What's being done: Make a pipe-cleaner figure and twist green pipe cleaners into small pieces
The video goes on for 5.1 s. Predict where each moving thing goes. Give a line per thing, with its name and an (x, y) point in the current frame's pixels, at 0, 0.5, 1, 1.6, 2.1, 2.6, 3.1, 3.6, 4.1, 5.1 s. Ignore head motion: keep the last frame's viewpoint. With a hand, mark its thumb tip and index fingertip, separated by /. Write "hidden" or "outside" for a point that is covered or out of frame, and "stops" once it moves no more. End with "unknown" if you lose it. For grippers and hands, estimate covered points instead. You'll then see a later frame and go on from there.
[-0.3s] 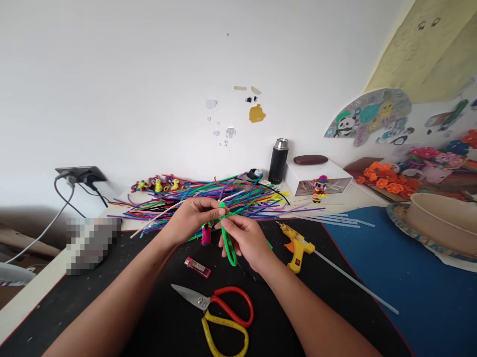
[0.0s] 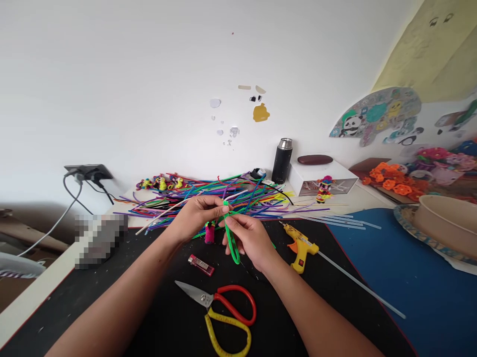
green pipe cleaner: (230, 230) (232, 230) (228, 222) (226, 211) (217, 205) (217, 205) (218, 208) (218, 207) stops
left hand: (233, 210)/(227, 216) (234, 209)/(227, 216) (227, 202)/(217, 209) (223, 193)/(218, 200) (210, 185)/(208, 190) (209, 184)/(203, 190) (211, 184)/(204, 191) (210, 185)/(204, 190) (207, 182)/(201, 187) (204, 181)/(201, 186)
right hand: (225, 216)/(220, 227) (225, 216)/(220, 229) (223, 218)/(217, 231) (226, 215)/(221, 231) (225, 217)/(220, 233) (220, 222)/(221, 229) (219, 225)/(225, 241) (221, 224)/(223, 239) (221, 224)/(227, 242) (224, 223)/(222, 237)

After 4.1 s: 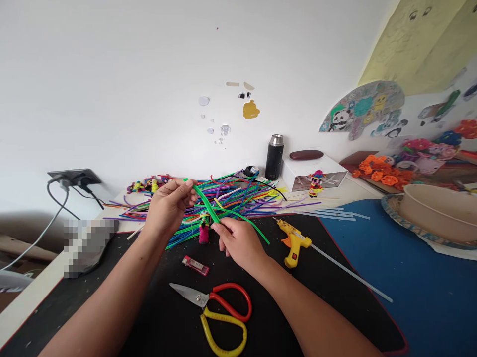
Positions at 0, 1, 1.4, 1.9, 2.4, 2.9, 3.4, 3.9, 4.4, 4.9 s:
green pipe cleaner: (207, 205) (207, 204) (206, 203) (206, 205) (207, 200) (212, 201) (212, 201) (213, 201) (215, 196) (213, 201)
left hand: (196, 182)/(191, 188) (193, 182)/(190, 186) (194, 182)/(192, 184) (214, 211)/(212, 211) (214, 202)/(213, 205) (219, 201)/(219, 205) (205, 189)/(208, 194) (196, 184)/(201, 189) (205, 191)/(211, 200) (217, 198)/(219, 206)
right hand: (214, 224)/(220, 242) (217, 222)/(215, 236) (216, 223)/(219, 240) (216, 226)/(224, 242) (219, 215)/(218, 227) (227, 206)/(223, 222) (228, 207)/(226, 222) (230, 205)/(228, 220) (233, 201)/(231, 217) (228, 206)/(227, 221)

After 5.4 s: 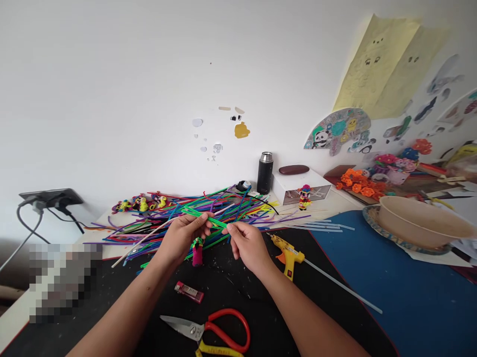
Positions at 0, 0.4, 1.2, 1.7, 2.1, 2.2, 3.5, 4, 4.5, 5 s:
green pipe cleaner: (209, 220) (209, 221) (209, 217) (222, 224) (222, 222) (222, 222) (225, 225) stops
left hand: (212, 215)/(213, 223) (210, 216)/(211, 222) (208, 214)/(210, 215) (221, 222)/(223, 225) (216, 219)/(219, 219) (215, 218)/(217, 219) (222, 221)/(220, 237) (224, 224)/(217, 243) (228, 227)/(227, 235) (231, 229)/(228, 234)
right hand: (227, 223)/(222, 235) (228, 223)/(223, 235) (232, 218)/(224, 229) (230, 219)/(230, 229) (230, 218)/(234, 234) (231, 218)/(236, 236) (234, 216)/(241, 237) (233, 218)/(243, 239) (229, 221)/(237, 246) (228, 222)/(232, 242)

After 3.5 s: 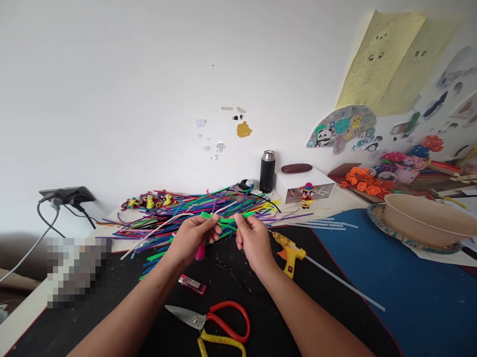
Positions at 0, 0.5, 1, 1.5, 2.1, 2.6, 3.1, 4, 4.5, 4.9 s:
green pipe cleaner: (226, 220) (226, 222) (227, 221) (227, 221) (226, 221) (225, 219) (227, 224) (217, 229) stops
left hand: (223, 215)/(221, 232) (225, 219)/(219, 238) (228, 222)/(228, 230) (231, 223)/(229, 229) (224, 217)/(224, 218) (223, 217)/(221, 219) (229, 223)/(225, 231) (219, 244)/(212, 252) (223, 230)/(212, 240) (226, 237)/(214, 246)
right hand: (235, 211)/(242, 232) (234, 213)/(243, 234) (230, 216)/(238, 240) (229, 216)/(233, 237) (231, 216)/(234, 231) (231, 215)/(232, 229) (231, 215)/(242, 235) (215, 232)/(225, 245) (224, 220)/(225, 230) (223, 222)/(227, 235)

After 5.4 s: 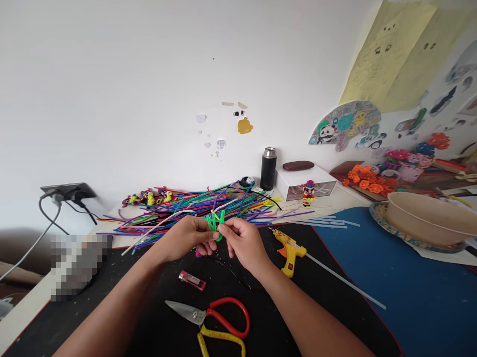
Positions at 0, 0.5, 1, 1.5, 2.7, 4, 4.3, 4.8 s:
green pipe cleaner: (216, 227) (216, 226) (220, 228) (219, 227) (219, 217) stops
left hand: (227, 240)/(214, 246) (227, 239)/(215, 247) (227, 237)/(215, 245) (227, 238)/(215, 246) (225, 221)/(216, 229) (223, 216)/(222, 221) (226, 218)/(227, 221) (226, 217)/(227, 218)

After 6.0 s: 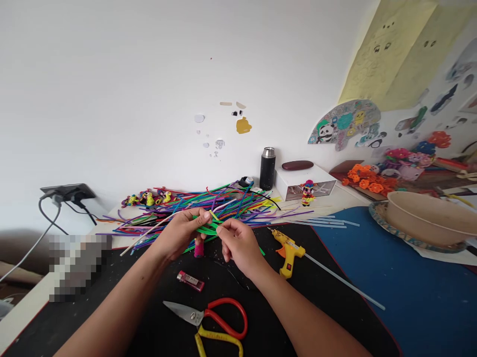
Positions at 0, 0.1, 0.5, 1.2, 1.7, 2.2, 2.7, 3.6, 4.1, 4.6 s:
green pipe cleaner: (211, 229) (211, 231) (215, 239) (214, 236) (212, 235) (213, 239) (212, 239) (210, 242) (213, 245) (212, 246)
left hand: (213, 213)/(208, 225) (212, 220)/(207, 226) (217, 233)/(215, 231) (216, 225)/(212, 232) (219, 226)/(215, 228) (220, 231)/(214, 229) (219, 228)/(213, 229) (217, 230)/(210, 233) (216, 230)/(215, 227) (216, 230)/(216, 230)

